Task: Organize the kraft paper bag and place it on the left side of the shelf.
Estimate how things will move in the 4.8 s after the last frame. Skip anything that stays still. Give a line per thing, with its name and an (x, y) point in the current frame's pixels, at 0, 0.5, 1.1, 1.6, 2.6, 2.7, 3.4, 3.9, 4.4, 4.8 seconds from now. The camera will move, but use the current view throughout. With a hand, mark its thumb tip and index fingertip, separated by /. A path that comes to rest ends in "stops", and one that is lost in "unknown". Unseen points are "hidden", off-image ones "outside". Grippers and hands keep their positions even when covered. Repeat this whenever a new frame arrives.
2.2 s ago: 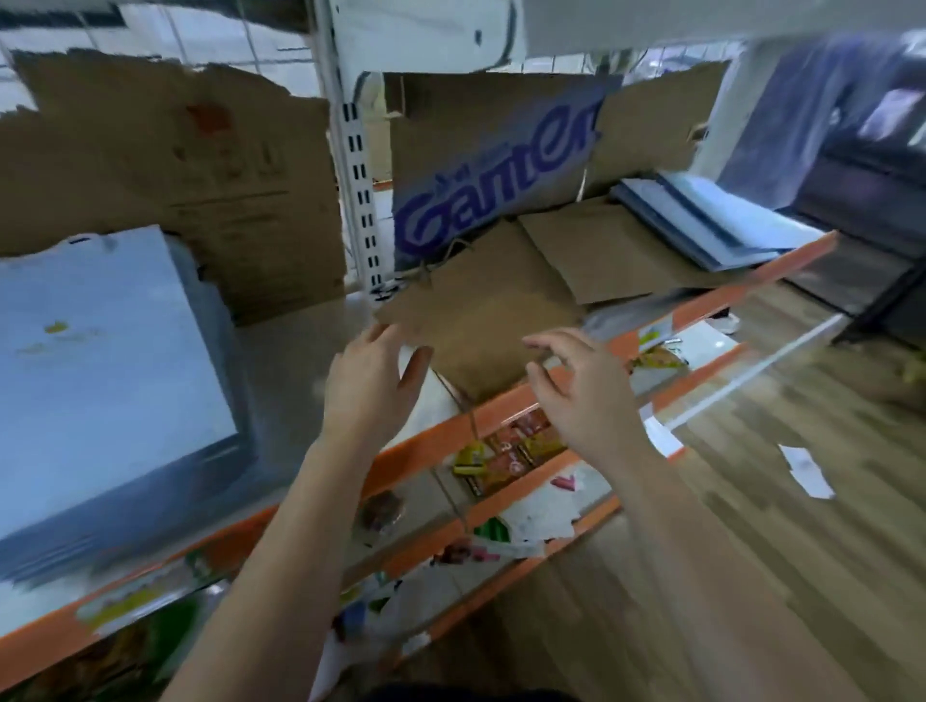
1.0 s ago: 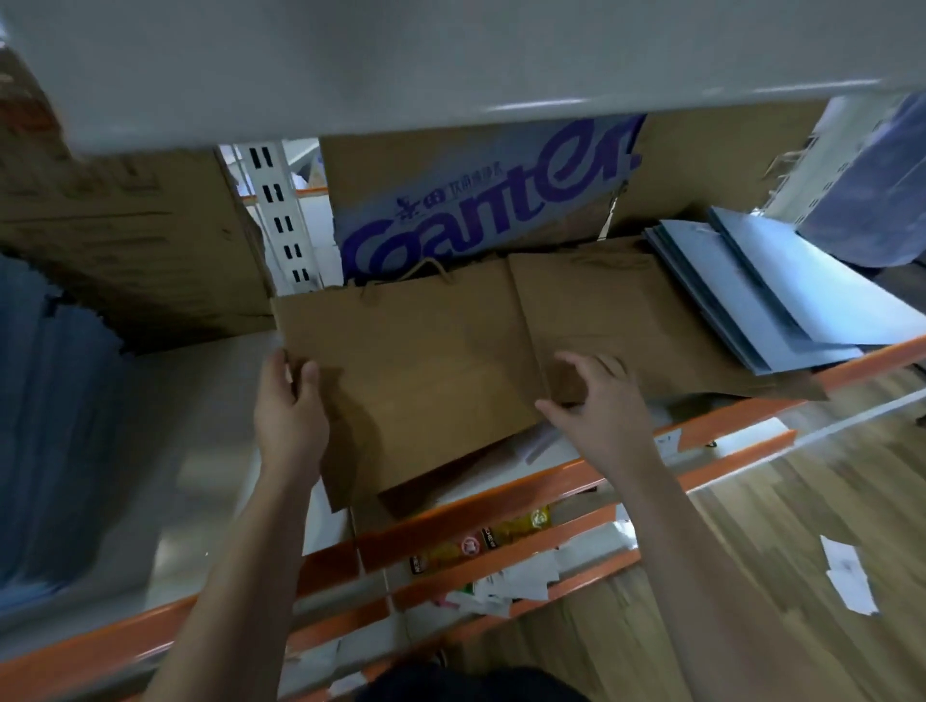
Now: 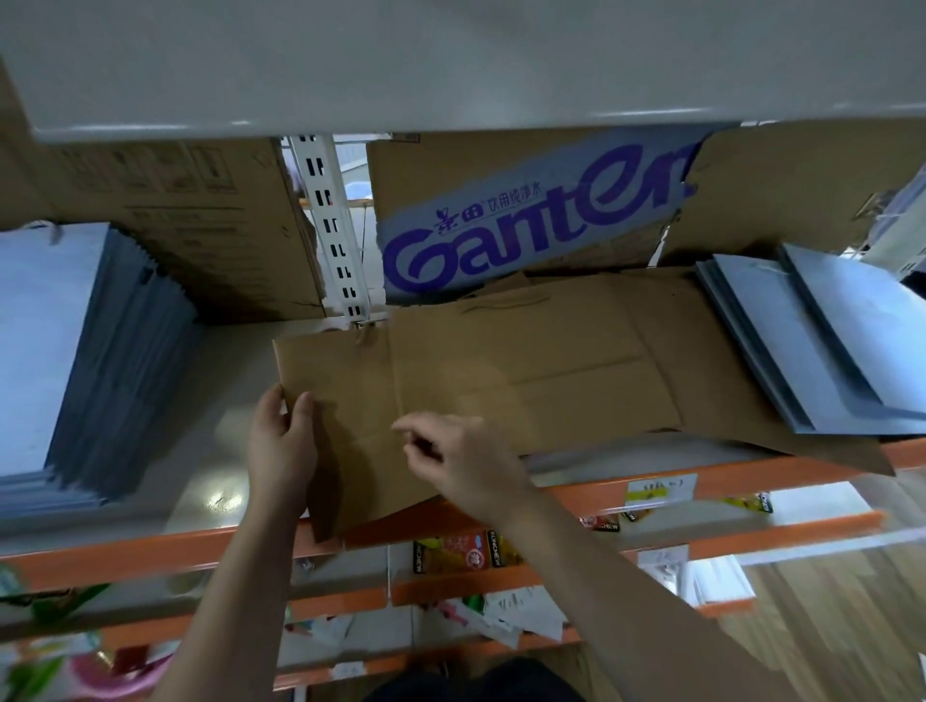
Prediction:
brown kraft paper bag: (373, 417) (348, 425) (296, 472) (48, 611) outside outside outside outside outside hidden
brown kraft paper bag: (528, 365) (494, 373) (469, 386) (352, 427) outside outside outside outside outside outside
left hand: (304, 391)/(305, 387) (300, 387)/(304, 399) (264, 425)/(263, 426) (32, 536)/(45, 531) outside outside outside outside outside outside
right hand: (408, 444)/(393, 422) (535, 374)/(569, 337) (548, 383)/(592, 361) (448, 417)/(476, 397) outside outside outside outside outside outside

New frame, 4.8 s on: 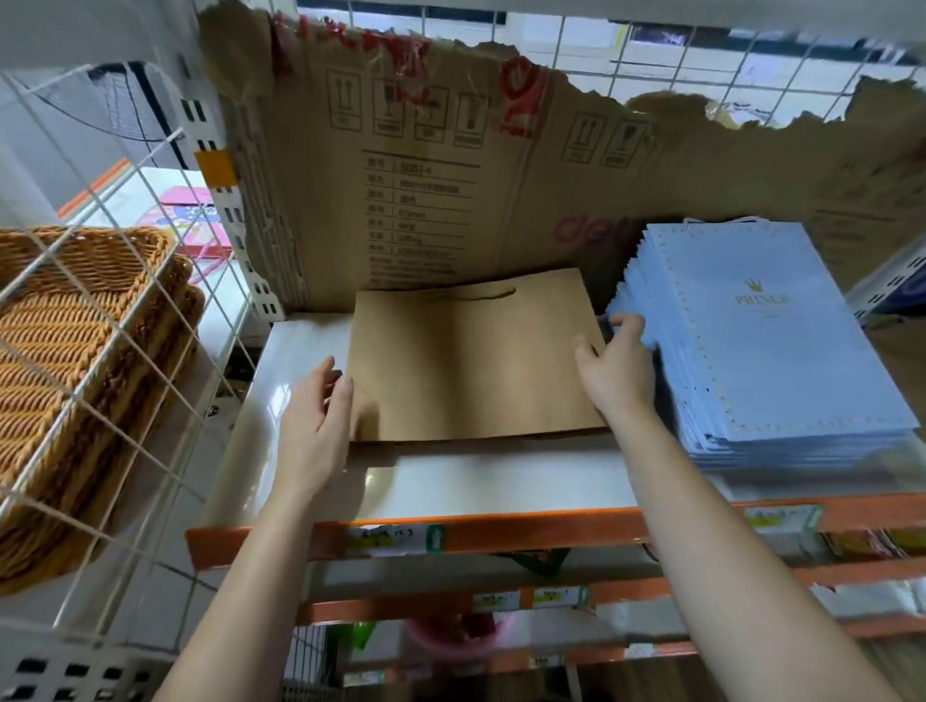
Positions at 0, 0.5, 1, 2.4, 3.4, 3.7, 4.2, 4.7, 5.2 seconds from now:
brown kraft paper bag: (925, 386) (925, 386) (925, 386) (925, 386) outside outside outside outside outside
left hand: (346, 377)/(336, 356) (383, 384)/(373, 384) (372, 379)/(345, 352) outside outside/(869, 345) outside/(873, 362) outside outside outside/(919, 359)
right hand: (581, 334)/(607, 321) (573, 363)/(602, 341) (549, 449)/(580, 353) outside outside outside outside outside outside

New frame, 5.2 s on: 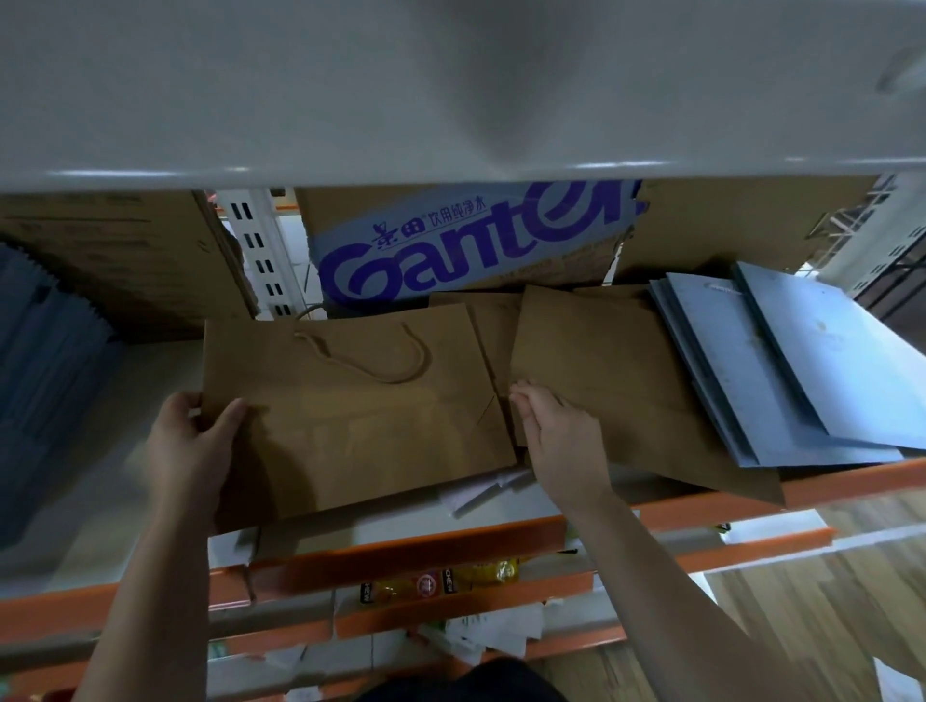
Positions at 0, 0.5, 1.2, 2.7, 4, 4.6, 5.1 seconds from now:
brown kraft paper bag: (354, 412) (272, 433) (284, 444) outside outside outside outside
brown kraft paper bag: (615, 379) (461, 388) (466, 395) outside outside outside outside
left hand: (242, 394)/(218, 392) (218, 411)/(190, 414) (217, 415)/(201, 416) outside outside outside outside
right hand: (515, 392)/(506, 397) (320, 461)/(331, 463) (531, 386)/(593, 355) outside/(18, 634) outside outside outside

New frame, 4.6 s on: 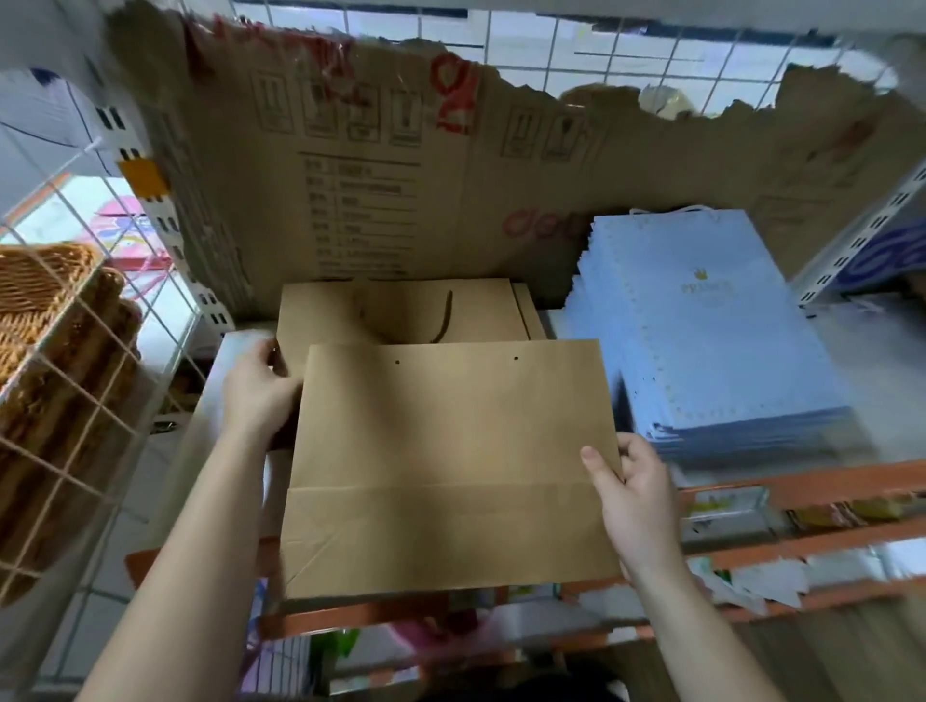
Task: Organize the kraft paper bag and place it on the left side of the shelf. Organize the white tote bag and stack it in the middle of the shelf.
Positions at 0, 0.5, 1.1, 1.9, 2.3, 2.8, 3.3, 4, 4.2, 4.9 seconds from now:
brown kraft paper bag: (402, 316) (421, 322) hidden hidden hidden hidden hidden hidden hidden hidden
brown kraft paper bag: (453, 463) (462, 480) (434, 370) (428, 356) (429, 353) (425, 350) (425, 350) hidden hidden hidden
left hand: (318, 368)/(305, 361) (343, 366)/(335, 337) (242, 371)/(266, 360) (303, 407)/(281, 374) (318, 408)/(303, 396) (452, 366)/(436, 330) (909, 388)/(858, 355) outside outside outside
right hand: (583, 446)/(589, 446) (595, 466)/(596, 462) (543, 364)/(558, 351) (488, 427)/(520, 372) (510, 432)/(530, 366) (630, 366)/(624, 343) outside outside outside outside

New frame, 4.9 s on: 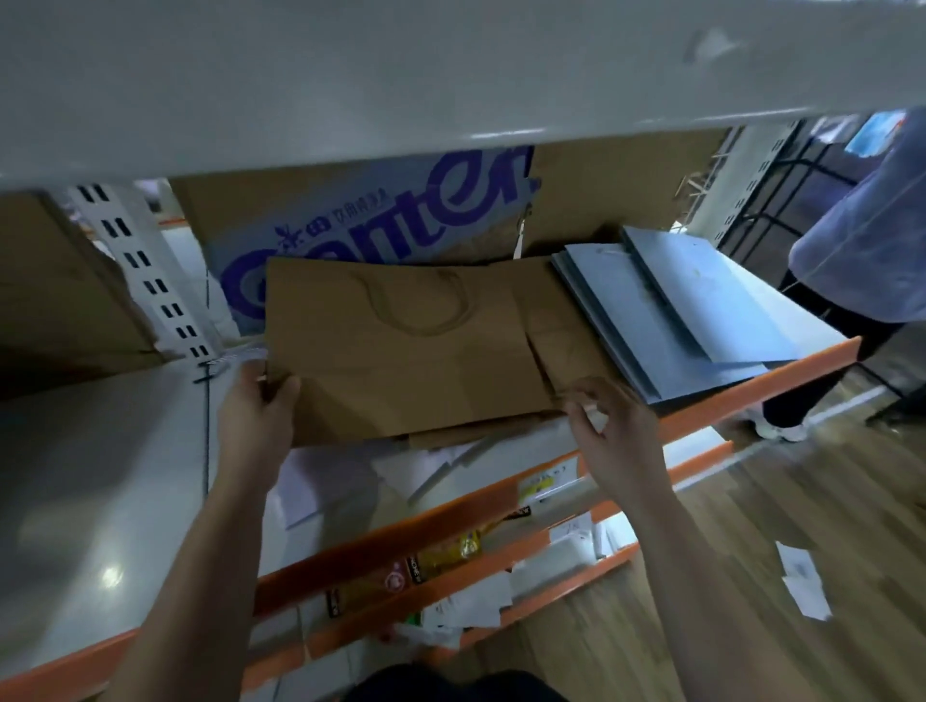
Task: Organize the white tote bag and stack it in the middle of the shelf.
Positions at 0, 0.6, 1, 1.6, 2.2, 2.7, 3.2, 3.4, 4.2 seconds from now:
brown kraft paper bag: (402, 350) (303, 416) (317, 410) (324, 404) (330, 402) (330, 402) (259, 421) (234, 433) (225, 431)
brown kraft paper bag: (557, 316) (546, 319) (540, 318) (516, 325) (510, 330) (512, 329) (349, 374) (327, 403) (330, 416)
pale blue-white Prince tote bag: (644, 326) (644, 326) (644, 326) (644, 326) (644, 326) (644, 326) (500, 392) (481, 396) (478, 399)
pale blue-white Prince tote bag: hidden (556, 323) (556, 323) (556, 323) (556, 323) (556, 323) (389, 371) (366, 389) (393, 443)
left hand: (290, 375)/(285, 366) (173, 491)/(162, 480) (186, 474)/(171, 460) (194, 458)/(182, 445) (207, 451)/(190, 440) (204, 458)/(193, 446) (197, 458)/(190, 447) (200, 458)/(192, 452) (182, 454)/(163, 449)
right hand: (574, 404)/(567, 393) (536, 364)/(557, 349) (533, 366)/(545, 351) (504, 376)/(516, 341) (500, 391)/(511, 350) (522, 395)/(507, 363) (343, 445)/(317, 431) (325, 478)/(301, 465) (479, 389)/(535, 346)

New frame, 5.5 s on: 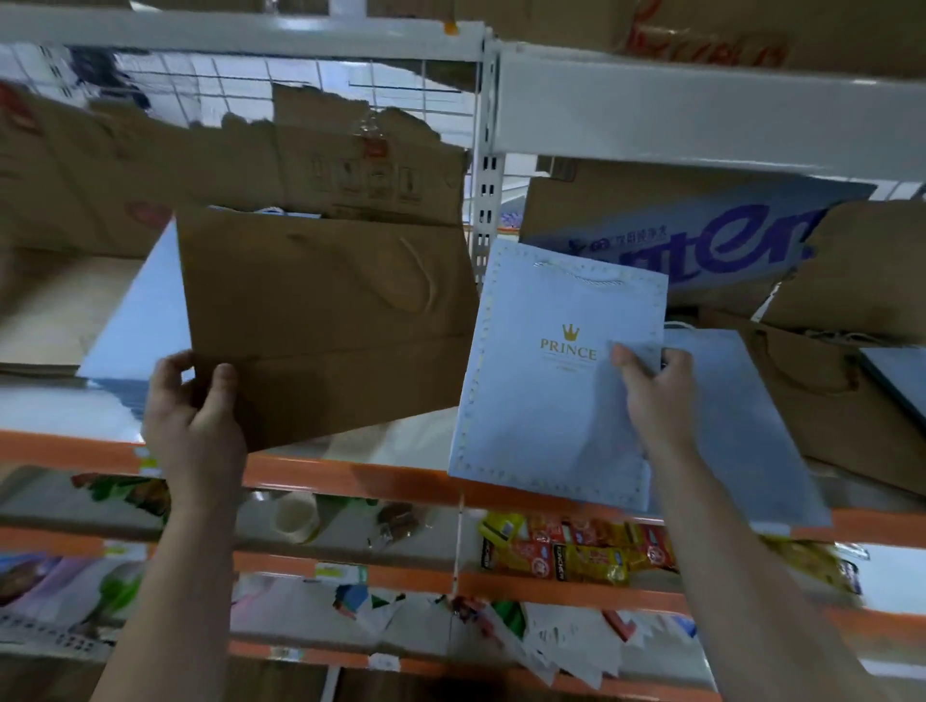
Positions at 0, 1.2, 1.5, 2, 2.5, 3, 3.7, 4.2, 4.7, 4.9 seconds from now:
brown kraft paper bag: (330, 326) (165, 277) (171, 278) (172, 280) (95, 278) outside outside outside outside outside
pale blue-white Prince tote bag: (561, 376) (424, 384) (414, 385) (408, 387) (381, 381) stops
left hand: (221, 365)/(211, 356) (83, 349)/(74, 346) (89, 352)/(75, 347) (86, 351)/(72, 347) (5, 338)/outside outside outside outside outside outside
right hand: (611, 340)/(629, 356) (455, 388)/(486, 358) (446, 386)/(470, 362) (443, 385)/(463, 375) (356, 333)/(366, 317) (110, 332)/(133, 314) (38, 413)/(72, 402) (42, 414)/(74, 414) (37, 415)/(70, 415) (7, 408)/(37, 388)

